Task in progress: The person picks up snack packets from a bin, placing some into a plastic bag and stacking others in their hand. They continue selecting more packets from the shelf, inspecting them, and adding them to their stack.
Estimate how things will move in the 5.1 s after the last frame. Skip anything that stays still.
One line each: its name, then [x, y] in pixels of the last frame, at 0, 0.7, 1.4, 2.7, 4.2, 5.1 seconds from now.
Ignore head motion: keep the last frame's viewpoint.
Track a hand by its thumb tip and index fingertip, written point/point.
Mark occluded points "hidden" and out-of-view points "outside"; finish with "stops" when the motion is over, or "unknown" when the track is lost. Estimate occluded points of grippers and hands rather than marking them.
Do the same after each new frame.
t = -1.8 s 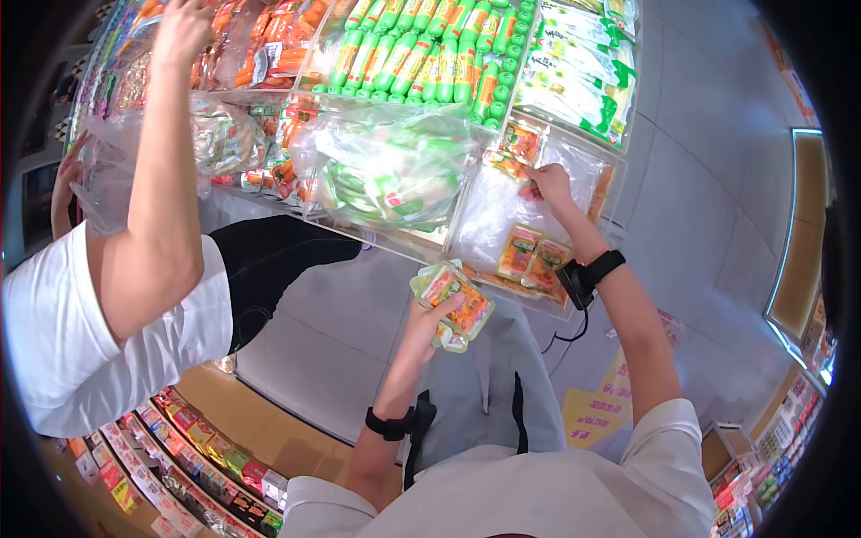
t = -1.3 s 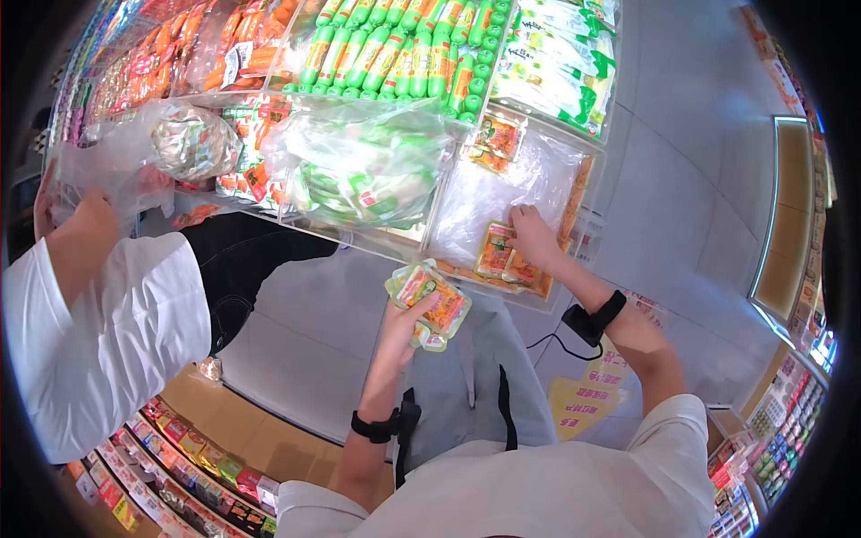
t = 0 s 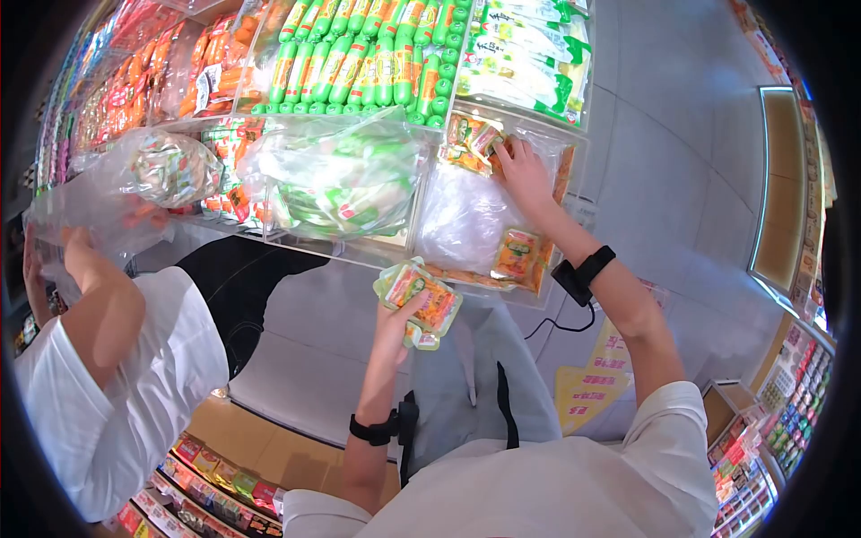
stack of orange snack packets: [418, 303] [427, 268] [429, 283] [447, 273] [462, 362] [447, 283]
orange snack packet: hidden [455, 265] [464, 176] stops
left hand: [425, 293]/[419, 274] [445, 261]/[436, 242] [445, 274]/[440, 252] [454, 277]/[449, 263] [454, 372]/[445, 321] [442, 274]/[437, 260]
right hand: [501, 172]/[500, 149] [470, 258]/[473, 264] [482, 184]/[483, 186] [474, 256]/[480, 256] [476, 376]/[472, 364] [501, 174]/[516, 168]

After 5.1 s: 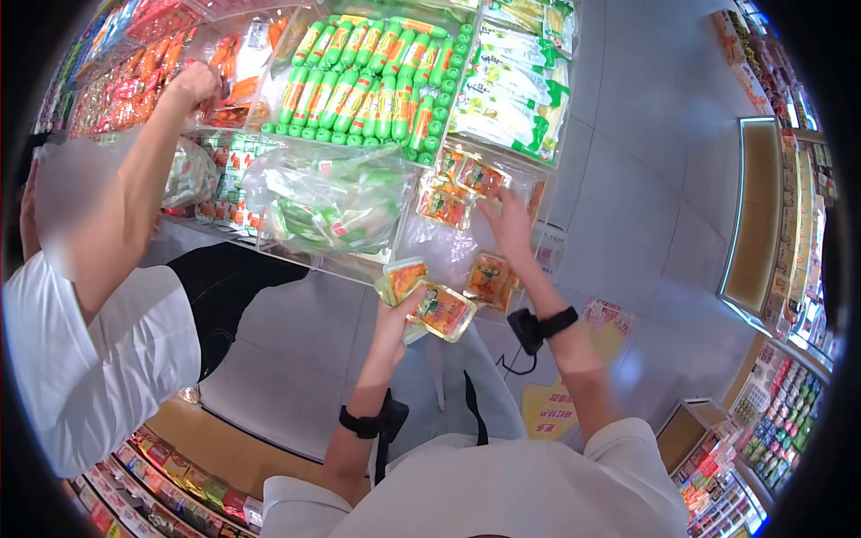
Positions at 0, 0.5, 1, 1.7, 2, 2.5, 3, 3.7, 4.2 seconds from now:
stack of orange snack packets: [426, 299] [442, 245] [453, 212] [445, 237] [447, 241] [445, 250] [449, 262] stops
orange snack packet: [483, 178] [461, 172] [459, 174] hidden hidden hidden hidden hidden hidden
orange snack packet: [445, 206] [445, 206] [452, 198] [461, 187] [453, 187] [450, 189] [447, 185] [469, 175] [461, 174]
left hand: [422, 290]/[418, 278] [433, 234]/[431, 229] [445, 193]/[444, 187] [446, 217]/[440, 210] [445, 219]/[439, 212] [443, 228]/[441, 223] [447, 240]/[443, 235] [449, 243]/[444, 235] [453, 243]/[450, 237]
right hand: [478, 205]/[492, 200] [454, 185]/[467, 161] [453, 188]/[461, 161] [467, 179]/[474, 177] [453, 185]/[463, 179] [454, 191]/[461, 184] [447, 175]/[457, 180] [474, 180]/[484, 186] [463, 174]/[476, 183]

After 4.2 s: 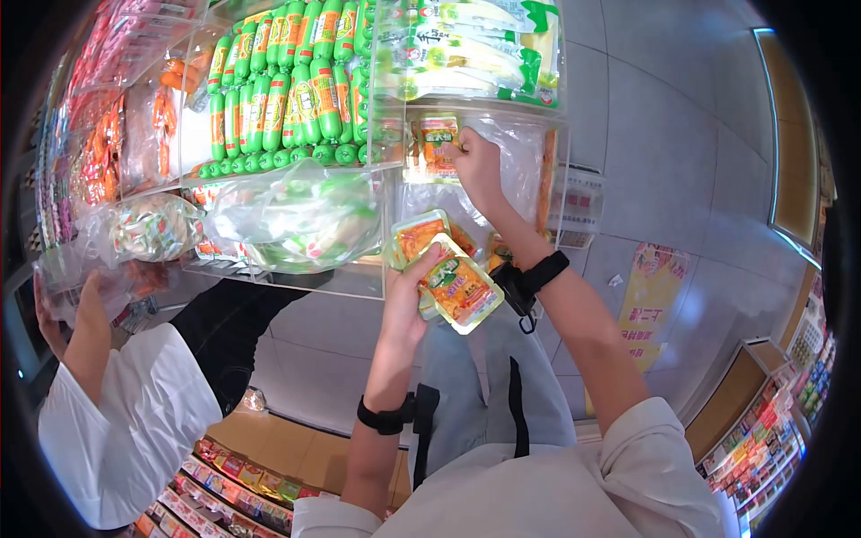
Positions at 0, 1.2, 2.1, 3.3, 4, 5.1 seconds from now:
stack of orange snack packets: [447, 272] [440, 252] [451, 196] [449, 196] [449, 205] [492, 153]
left hand: [437, 247]/[437, 235] [428, 225]/[436, 212] [451, 174]/[451, 171] [431, 178]/[434, 171] [435, 188]/[438, 182] [513, 167]/[507, 159]
right hand: [446, 146]/[466, 152] [459, 210]/[460, 210] [487, 171]/[485, 136] [466, 180]/[450, 145] [453, 185]/[444, 151] [528, 185]/[539, 158]

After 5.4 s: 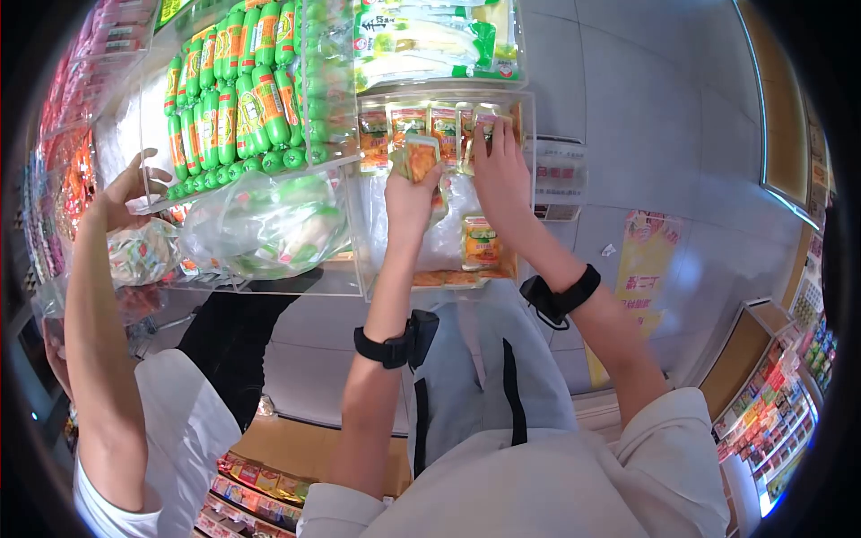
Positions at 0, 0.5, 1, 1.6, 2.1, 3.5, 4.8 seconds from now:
stack of orange snack packets: [420, 161] [422, 173] [447, 156] [418, 216] [396, 229] [372, 265] [396, 267]
left hand: [438, 168]/[430, 166] [441, 169]/[444, 161] [461, 148]/[465, 146] [424, 204]/[425, 194] [409, 225]/[409, 213] [373, 251]/[373, 241] [403, 267]/[398, 252]
right hand: [485, 156]/[488, 127] [482, 159]/[474, 130] [476, 159]/[476, 120] [440, 218]/[453, 219] [416, 249]/[426, 233] [390, 270]/[414, 266] [423, 229]/[424, 227]

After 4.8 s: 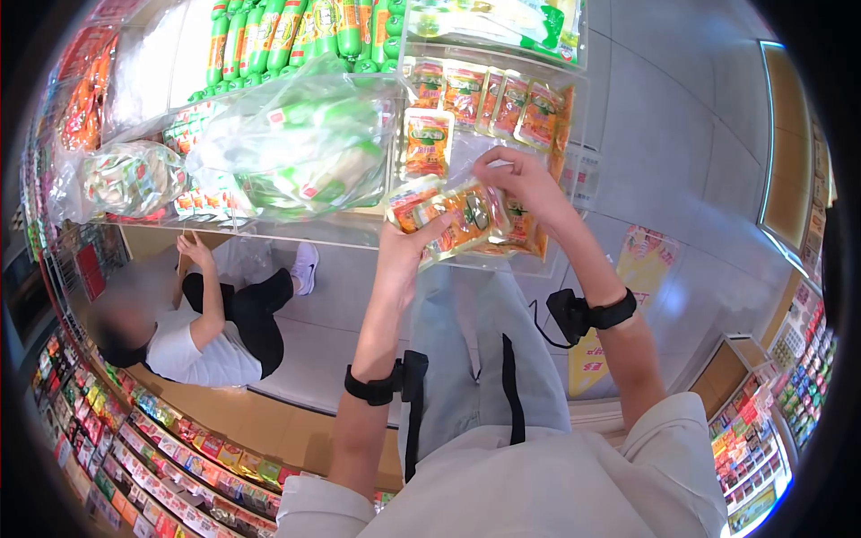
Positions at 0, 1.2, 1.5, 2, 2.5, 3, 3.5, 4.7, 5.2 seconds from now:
orange snack packet: [517, 226] [517, 226] [517, 226] [517, 226] [517, 226] [517, 226] [513, 181] [532, 156] [532, 156]
orange snack packet: hidden [477, 174] [496, 156] [497, 189] [491, 160] [493, 148] stops
left hand: [451, 215]/[443, 201] [455, 172]/[460, 169] [466, 176]/[473, 137] [489, 195]/[501, 156] [484, 182]/[485, 181] [477, 177]/[469, 181] [514, 194]/[506, 190] [451, 180]/[437, 159] [347, 302]/[346, 297]
right hand: [476, 180]/[474, 180] [491, 182]/[497, 195] [505, 169]/[511, 179] [517, 197]/[521, 188] [504, 177]/[511, 187] [520, 192]/[525, 184] [564, 159]/[567, 153] [496, 227]/[500, 207] [443, 267]/[446, 260]

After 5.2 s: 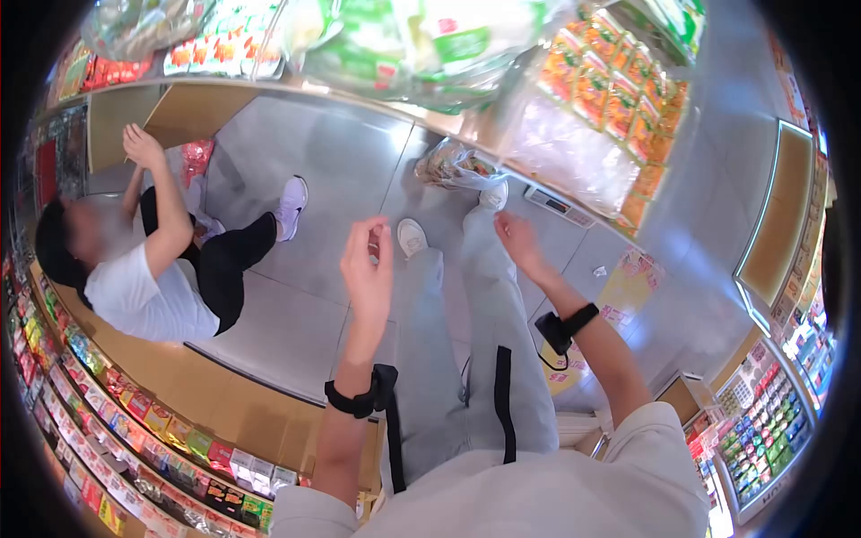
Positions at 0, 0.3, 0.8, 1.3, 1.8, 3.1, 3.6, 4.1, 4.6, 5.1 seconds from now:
bunch of orange snack packets: hidden hidden hidden hidden [457, 174] [421, 213] [392, 203] [373, 195] [390, 236] [522, 247]
handful of orange snack packets: hidden hidden hidden hidden hidden hidden hidden [477, 167] [465, 210] [554, 334]
left hand: [391, 231]/[390, 223] [442, 193]/[440, 182] [437, 176]/[439, 158] [427, 185]/[432, 163] [425, 189]/[429, 165] [419, 210]/[427, 201] [396, 201]/[394, 192] [375, 193]/[374, 184] [390, 233]/[389, 217] [526, 303]/[558, 215]
right hand: [494, 225]/[497, 217] [470, 188]/[471, 188] [460, 178]/[459, 159] [451, 182]/[450, 168] [457, 176]/[453, 171] [449, 236]/[428, 211] [479, 170]/[483, 164] [475, 169]/[482, 168] [485, 245]/[488, 244] [525, 382]/[558, 395]

